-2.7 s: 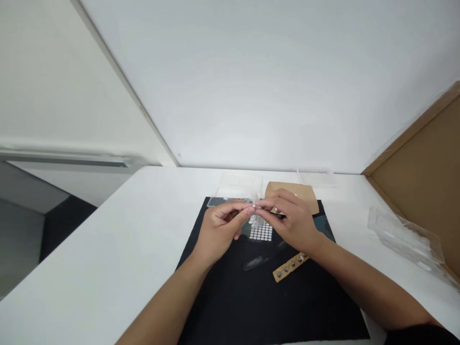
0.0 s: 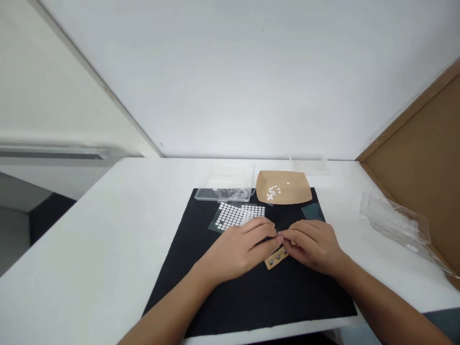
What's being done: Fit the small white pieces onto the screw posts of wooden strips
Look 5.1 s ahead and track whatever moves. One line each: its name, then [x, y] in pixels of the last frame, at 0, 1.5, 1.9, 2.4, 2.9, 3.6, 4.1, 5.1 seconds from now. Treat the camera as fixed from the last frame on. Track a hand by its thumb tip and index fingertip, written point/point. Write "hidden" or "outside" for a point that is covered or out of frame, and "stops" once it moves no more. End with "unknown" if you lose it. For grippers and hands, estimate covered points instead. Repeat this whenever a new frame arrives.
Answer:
small white pad: [279, 234] [283, 236] [284, 235] [285, 235] [286, 237] [287, 247] stops
left hand: [274, 245]/[278, 244] [281, 236]/[281, 237] [282, 236]/[282, 239] [282, 237]/[283, 237] [280, 243]/[280, 235] [288, 254]/[286, 252] [286, 251]/[286, 252] [286, 251]/[285, 256]
right hand: [285, 239]/[282, 237] [286, 244]/[283, 240] [286, 240]/[285, 240] [287, 238]/[287, 240] [290, 238]/[289, 241] [292, 247]/[292, 249] [291, 249]/[295, 251] [290, 250]/[294, 253]

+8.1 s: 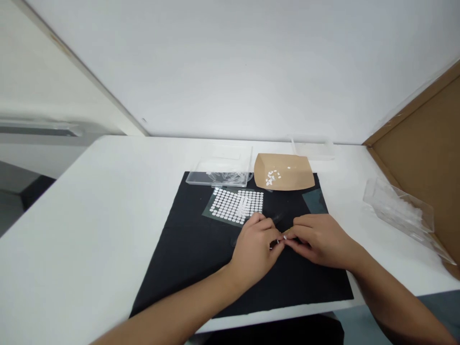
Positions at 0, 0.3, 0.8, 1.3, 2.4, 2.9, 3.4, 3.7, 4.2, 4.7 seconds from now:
clear sheet of white adhesive pads: [227, 205] [227, 205] [227, 205] [227, 205] [225, 209] [226, 201] [233, 188] [236, 191] [239, 197] [240, 200]
left hand: [282, 237]/[284, 242] [283, 238]/[284, 242] [292, 244]/[276, 222] [223, 189]/[216, 191] [220, 205]/[212, 198] [222, 193]/[216, 193] [238, 185]/[233, 179] [241, 186]/[240, 183] stops
right hand: [288, 240]/[290, 242] [289, 240]/[292, 241] [293, 230]/[296, 231] [293, 231]/[295, 233] [291, 231]/[294, 233] [291, 231]/[294, 232] [294, 220]/[297, 223] stops

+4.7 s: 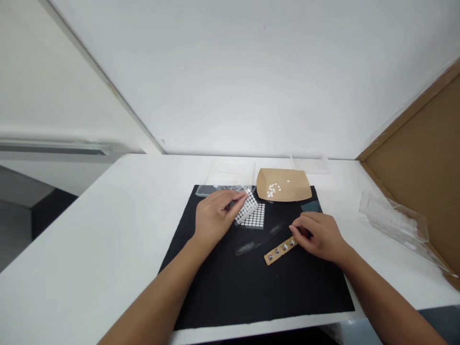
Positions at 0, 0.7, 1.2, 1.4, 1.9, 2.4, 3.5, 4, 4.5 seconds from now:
clear sheet of white adhesive pads: [245, 208] [254, 222] stops
small white pad: [247, 193] [246, 192] [279, 229] [282, 234] [283, 236] [283, 241] [282, 248] [280, 249] [278, 249]
left hand: [245, 196]/[245, 195] [242, 195]/[244, 195] [275, 232]/[280, 232] [280, 240]/[286, 240] [280, 238]/[286, 240] [280, 245]/[284, 247] [278, 273]/[277, 251] [278, 259]/[277, 253] [277, 257]/[276, 253]
right hand: [293, 227]/[297, 233] [292, 227]/[296, 233] [286, 238]/[283, 234] [286, 238]/[283, 236] [286, 241]/[285, 239] [287, 244]/[284, 241] [286, 251]/[287, 251] stops

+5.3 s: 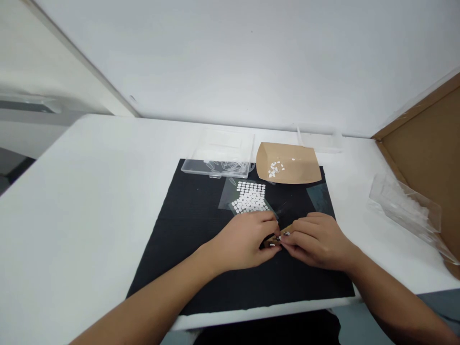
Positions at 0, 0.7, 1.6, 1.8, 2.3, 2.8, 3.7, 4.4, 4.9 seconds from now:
left hand: [276, 244]/[276, 242] [276, 241]/[276, 244] [279, 240]/[274, 247] [278, 240]/[274, 247] [276, 241]/[275, 244] [278, 247]/[275, 245] [254, 201]/[246, 197] [252, 207]/[242, 192] [251, 211]/[243, 195]
right hand: [286, 241]/[288, 243] [284, 242]/[288, 243] [282, 240]/[283, 239] [282, 238]/[283, 239] [289, 233]/[281, 243] [293, 232]/[282, 237] [294, 228]/[284, 217] [294, 228]/[282, 219] [294, 230]/[283, 223]

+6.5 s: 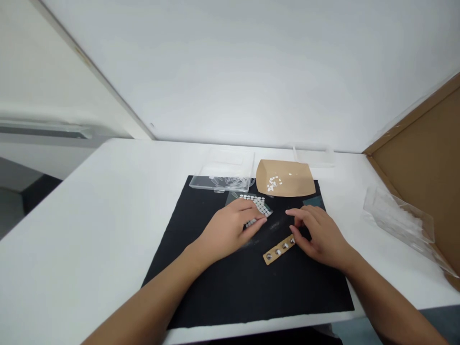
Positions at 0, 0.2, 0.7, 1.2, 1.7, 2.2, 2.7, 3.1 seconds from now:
clear sheet of white adhesive pads: [255, 212] [256, 209] [258, 210] [258, 214] [263, 224] [267, 228] [264, 224] [234, 190]
left hand: [264, 219]/[264, 221] [261, 209]/[262, 212] [262, 207]/[263, 208] [268, 213]/[272, 214] [273, 221]/[281, 220] [276, 228]/[283, 230] [270, 219]/[279, 217] [229, 180]/[230, 181]
right hand: [294, 226]/[286, 215] [303, 215]/[297, 212] [295, 223]/[282, 207] [289, 227]/[274, 207] [283, 223]/[279, 220] [286, 222]/[285, 227] [290, 222]/[289, 228] [292, 223]/[290, 226]

